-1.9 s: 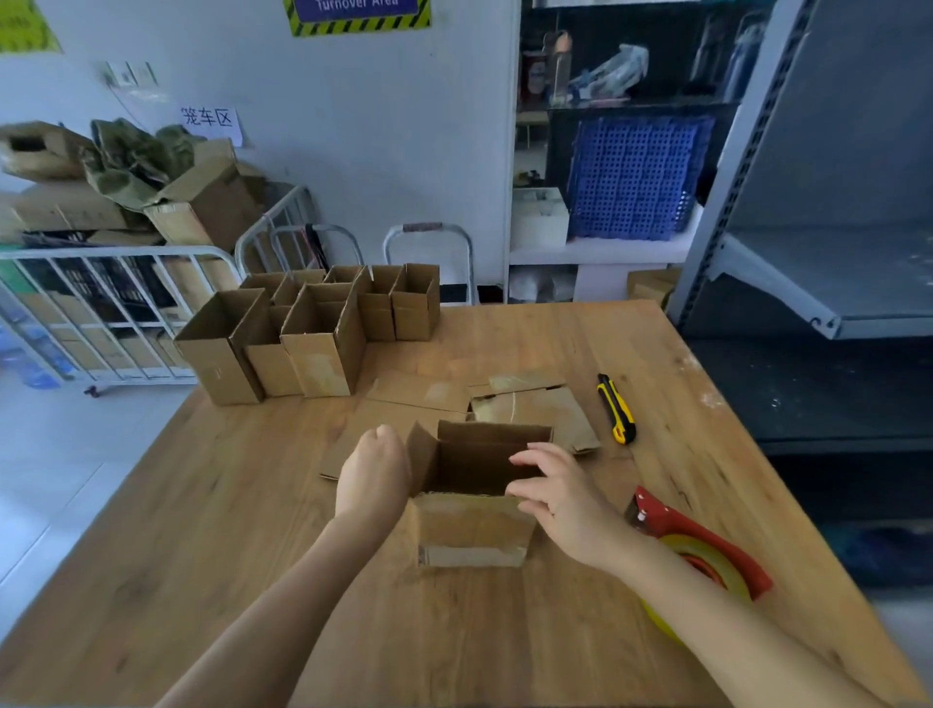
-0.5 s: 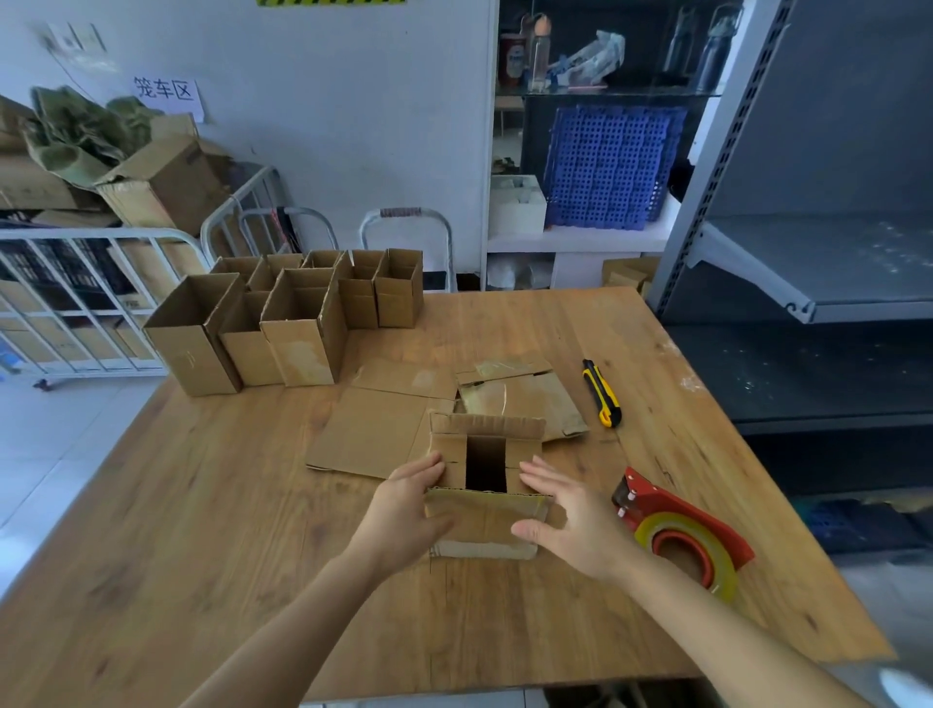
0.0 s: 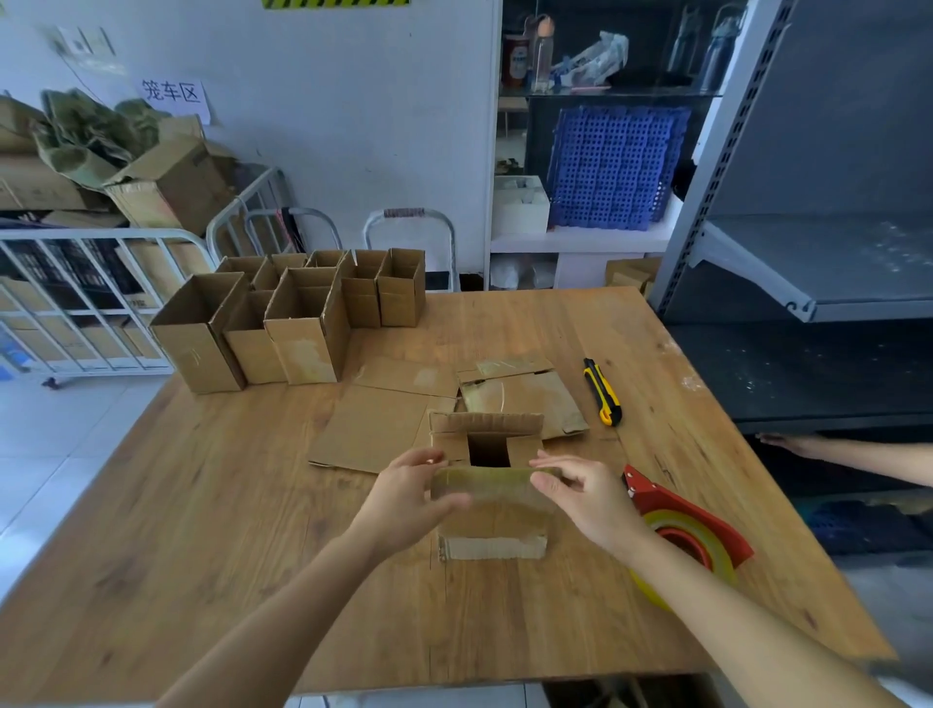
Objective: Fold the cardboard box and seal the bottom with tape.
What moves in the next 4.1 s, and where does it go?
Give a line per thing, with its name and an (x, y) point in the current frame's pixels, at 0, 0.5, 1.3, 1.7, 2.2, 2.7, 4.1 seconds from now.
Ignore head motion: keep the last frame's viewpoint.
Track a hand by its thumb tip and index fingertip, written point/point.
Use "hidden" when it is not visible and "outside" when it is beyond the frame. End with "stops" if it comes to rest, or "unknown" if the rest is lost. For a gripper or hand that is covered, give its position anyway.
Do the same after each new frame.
small cardboard box with old tape marks: (490, 489) (490, 487) (488, 487) (485, 489) (486, 490) (496, 494) (528, 490)
left hand: (467, 489)/(454, 461) (456, 470)/(417, 410) (449, 467)/(451, 418) (450, 467)/(456, 438) (445, 463)/(470, 428) (464, 469)/(474, 433) (463, 471)/(472, 438)
right hand: (528, 476)/(525, 464) (543, 471)/(545, 429) (546, 469)/(541, 432) (523, 472)/(526, 442) (536, 463)/(522, 435) (553, 479)/(523, 434) (691, 553)/(692, 539)

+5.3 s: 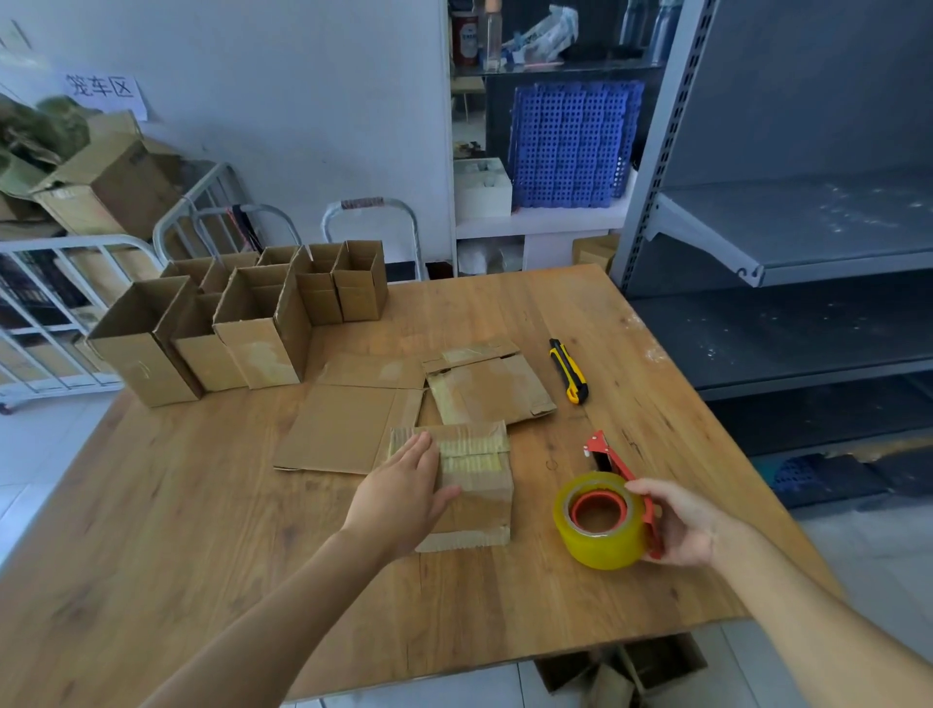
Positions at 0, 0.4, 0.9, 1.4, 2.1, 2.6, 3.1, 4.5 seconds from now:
small cardboard box with old tape marks: (461, 486) (453, 490) (441, 498) (422, 500) (422, 500) (422, 500) (432, 509) (436, 555)
red tape dispenser with yellow tape roll: (608, 507) (595, 453) (503, 403) (490, 413) (479, 414) (463, 417) (470, 425) (514, 504)
left hand: (460, 475)/(438, 428) (458, 481)/(439, 432) (452, 480)/(439, 430) (391, 404)/(413, 416) (405, 426)/(419, 423) (353, 448)/(355, 452) (437, 477)/(392, 487) (439, 525)/(391, 489)
right hand: (618, 491)/(617, 493) (606, 475)/(604, 415) (532, 432)/(488, 358) (520, 438)/(471, 365) (523, 441)/(458, 379) (499, 428)/(449, 374) (497, 435)/(451, 379) (538, 524)/(484, 458)

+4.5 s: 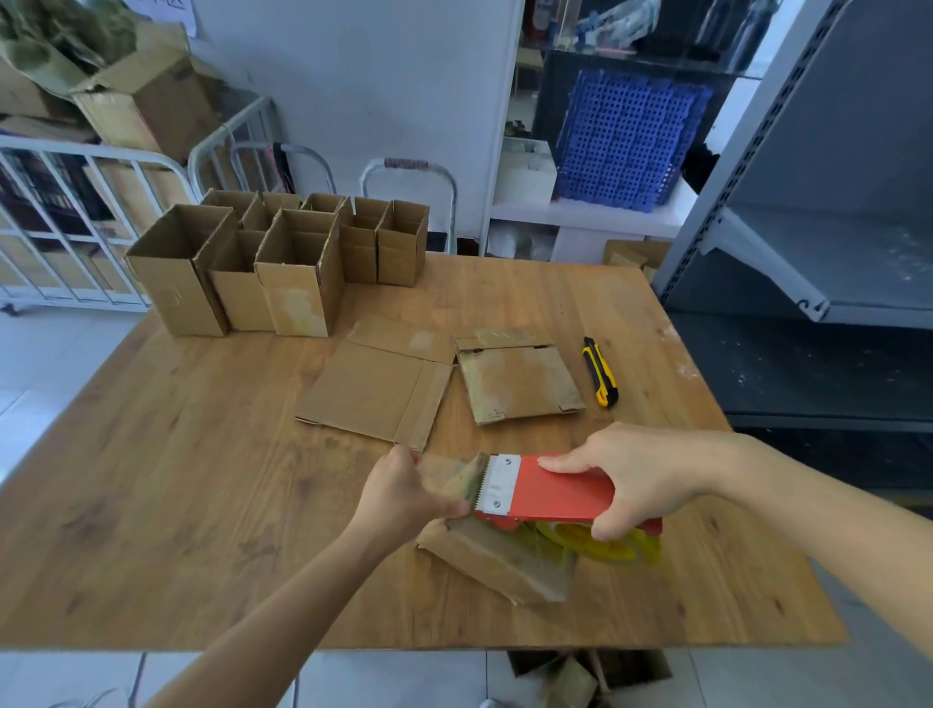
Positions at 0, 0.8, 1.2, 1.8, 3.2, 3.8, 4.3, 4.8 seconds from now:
small cardboard box with old tape marks: (493, 540) (508, 545) (507, 551) (473, 512) (469, 485) (472, 482) (500, 483) (508, 478)
red tape dispenser with yellow tape roll: (566, 501) (567, 502) (567, 502) (531, 469) (555, 473) (564, 502) (610, 525) (587, 519)
left hand: (469, 506)/(422, 461) (454, 480)/(428, 465) (478, 557)/(484, 474) (437, 519)/(456, 419) (422, 512)/(441, 417) (421, 498)/(446, 402) (467, 535)/(490, 430) (522, 488)/(489, 425)
right hand: (582, 524)/(528, 447) (583, 521)/(526, 446) (581, 519)/(527, 447) (555, 529)/(504, 419) (576, 498)/(533, 417) (586, 534)/(547, 452) (627, 576)/(588, 476) (612, 536)/(554, 477)

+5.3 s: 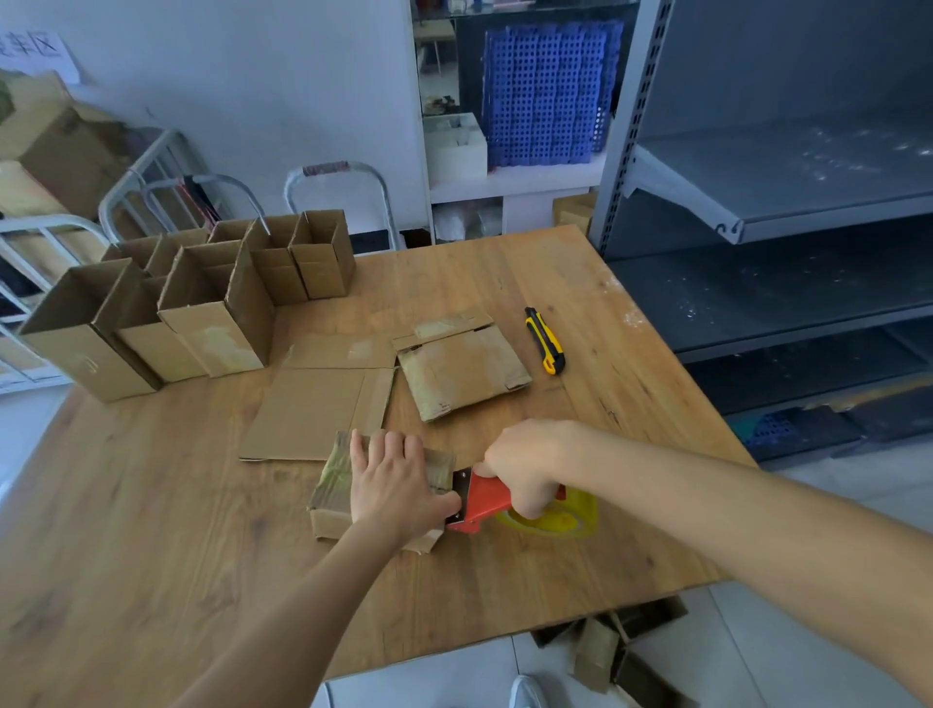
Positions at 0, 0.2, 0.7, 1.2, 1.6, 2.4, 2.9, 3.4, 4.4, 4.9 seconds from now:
small cardboard box with old tape marks: (379, 493) (382, 492) (382, 493) (383, 493) (392, 494) (363, 508) (367, 495) (369, 456) (385, 478) (389, 477)
red tape dispenser with yellow tape roll: (522, 502) (528, 506) (576, 494) (591, 482) (596, 475) stops
left hand: (459, 487)/(420, 448) (461, 486)/(422, 448) (460, 485)/(420, 446) (464, 479)/(419, 445) (406, 465)/(351, 410) (333, 489)/(343, 512) (316, 458)/(337, 477) (297, 459)/(340, 481) (311, 480)/(311, 471) (307, 457)/(304, 451)
right hand: (535, 498)/(505, 481) (541, 511)/(503, 482) (595, 493)/(550, 452) (613, 474)/(600, 470) (474, 466)/(464, 439) (418, 475)/(434, 498) (438, 421)/(443, 473) (453, 483)/(447, 473) (475, 457)/(469, 468) (452, 430)/(458, 397)

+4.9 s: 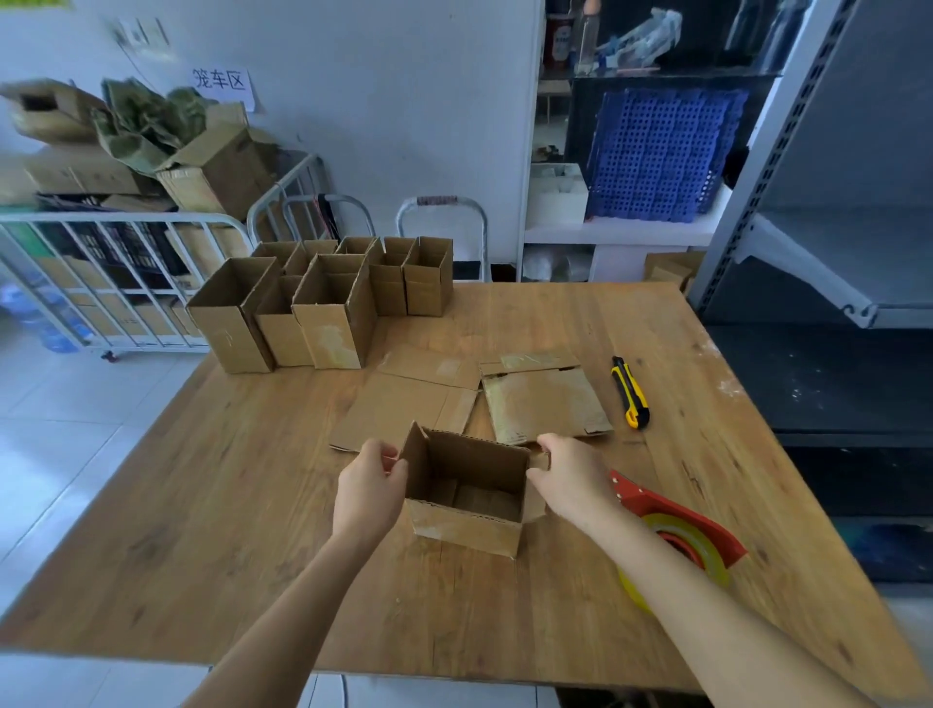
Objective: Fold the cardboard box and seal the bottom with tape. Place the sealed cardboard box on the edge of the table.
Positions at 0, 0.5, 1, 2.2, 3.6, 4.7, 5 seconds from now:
small cardboard box with old tape marks: (466, 491) (466, 492) (466, 431) (479, 268) (468, 275) stops
larger plain brown cardboard box: (408, 399) (408, 399) (408, 399) (408, 399) (413, 417) (474, 497) (479, 501)
left hand: (396, 455)/(394, 449) (381, 491)/(372, 463) (386, 439)/(375, 408) (396, 324)/(401, 316) (359, 408)/(351, 409) (418, 384)/(377, 388) (426, 404)/(382, 401)
right hand: (532, 459)/(540, 428) (518, 445)/(517, 454) (538, 405)/(547, 425) (517, 277)/(508, 281) (456, 433)/(453, 433) (495, 452)/(476, 439) (482, 458)/(486, 455)

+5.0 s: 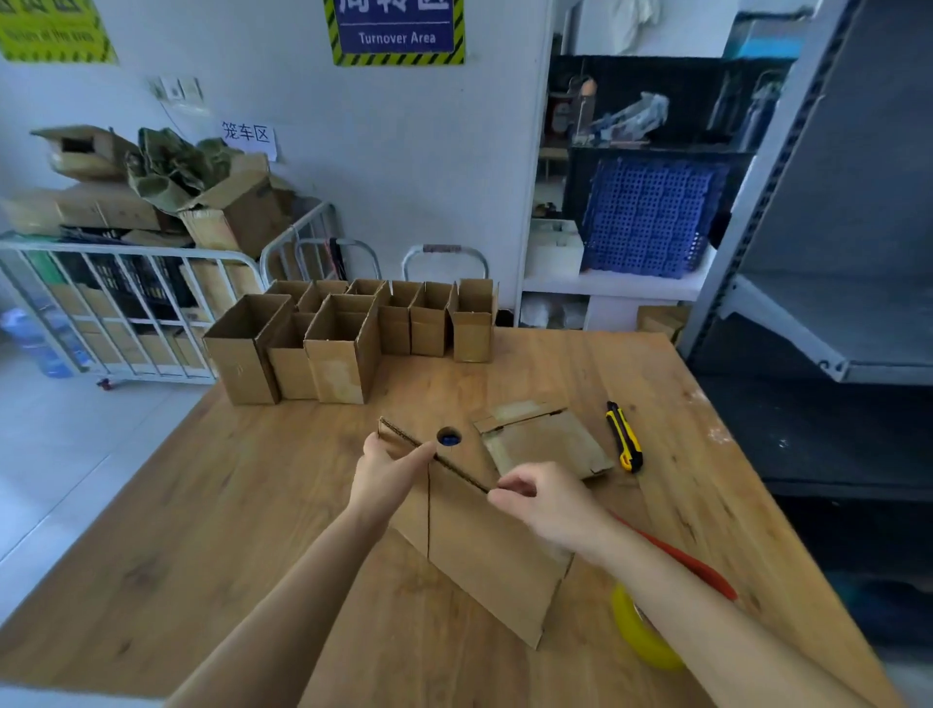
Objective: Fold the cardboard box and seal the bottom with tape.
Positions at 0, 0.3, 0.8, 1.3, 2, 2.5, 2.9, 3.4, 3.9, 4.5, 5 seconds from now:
larger plain brown cardboard box: (478, 537) (465, 544) (465, 496) (465, 515) (464, 497) (464, 497) (462, 497) (461, 511) (457, 511) (467, 513) (465, 510)
left hand: (433, 438)/(390, 434) (412, 468)/(391, 439) (391, 473)/(407, 432) (408, 454)/(420, 422) (411, 468)/(430, 442) (438, 458)/(424, 457) (442, 467)/(411, 431) (418, 499)/(427, 484) (414, 503)/(425, 488) (426, 487)/(450, 466) (412, 533)/(445, 487)
right hand: (485, 491)/(488, 489) (504, 486)/(522, 516) (548, 435)/(546, 459) (549, 442)/(546, 432) (502, 509)/(519, 438) (489, 489)/(493, 467) (493, 479)/(537, 407) (502, 499)/(511, 479) (511, 488)/(496, 454) (531, 485)/(512, 448) (672, 588)/(677, 553)

